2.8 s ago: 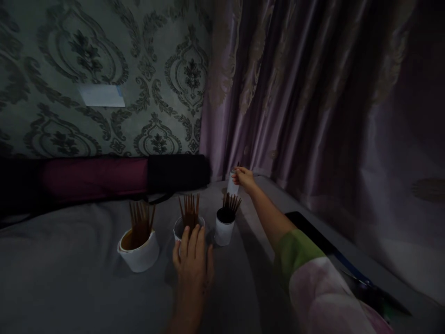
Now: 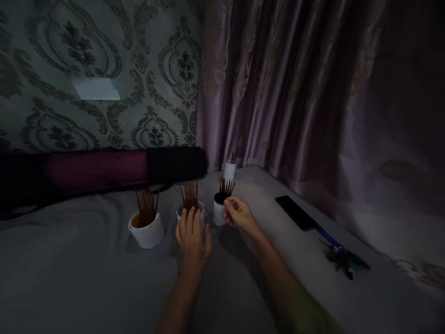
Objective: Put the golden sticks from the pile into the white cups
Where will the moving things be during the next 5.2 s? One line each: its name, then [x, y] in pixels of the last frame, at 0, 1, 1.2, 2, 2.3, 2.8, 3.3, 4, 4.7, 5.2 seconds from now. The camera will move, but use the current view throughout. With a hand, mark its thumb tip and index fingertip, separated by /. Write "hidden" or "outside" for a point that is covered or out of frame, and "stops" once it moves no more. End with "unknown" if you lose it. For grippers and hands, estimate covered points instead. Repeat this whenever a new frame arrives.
white cup with black interior and golden sticks: [220, 211] [234, 190] [234, 188] [236, 181] stops
left hand: [207, 225]/[202, 210] [205, 225]/[201, 210] [206, 225]/[201, 210] [205, 225]/[202, 210] [205, 224]/[201, 210] [205, 225]/[202, 210] [202, 224]/[201, 210] [197, 223]/[200, 211] [198, 223]/[201, 212] [202, 224]/[203, 215]
right hand: [225, 201]/[224, 204] [237, 180]/[237, 183] [237, 177]/[237, 180] [238, 173]/[238, 175] [237, 172]/[238, 175] [236, 172]/[236, 174] [236, 172]/[234, 172] [223, 181]/[221, 181] [208, 199]/[202, 198] [204, 208]/[199, 204]

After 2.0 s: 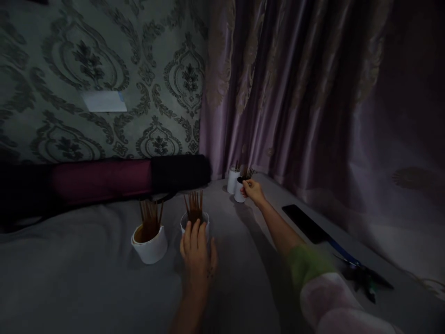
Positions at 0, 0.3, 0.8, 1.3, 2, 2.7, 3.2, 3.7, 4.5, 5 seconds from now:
wide white cup with golden sticks: [195, 226] [195, 226] [195, 226] [195, 226] [195, 226] [195, 226] [200, 226] [202, 225] [205, 227] [214, 220]
left hand: [210, 239]/[207, 223] [210, 239]/[206, 224] [210, 239]/[206, 224] [207, 238]/[205, 223] [202, 237]/[205, 224] [203, 238]/[206, 225] stops
right hand: [242, 181]/[242, 184] [242, 181]/[242, 184] [240, 181]/[240, 183] [241, 181]/[238, 181] [228, 192]/[225, 192] [213, 211]/[207, 209] [209, 221]/[203, 216] [209, 226]/[206, 227] [211, 223]/[210, 227] [220, 215]/[220, 218]

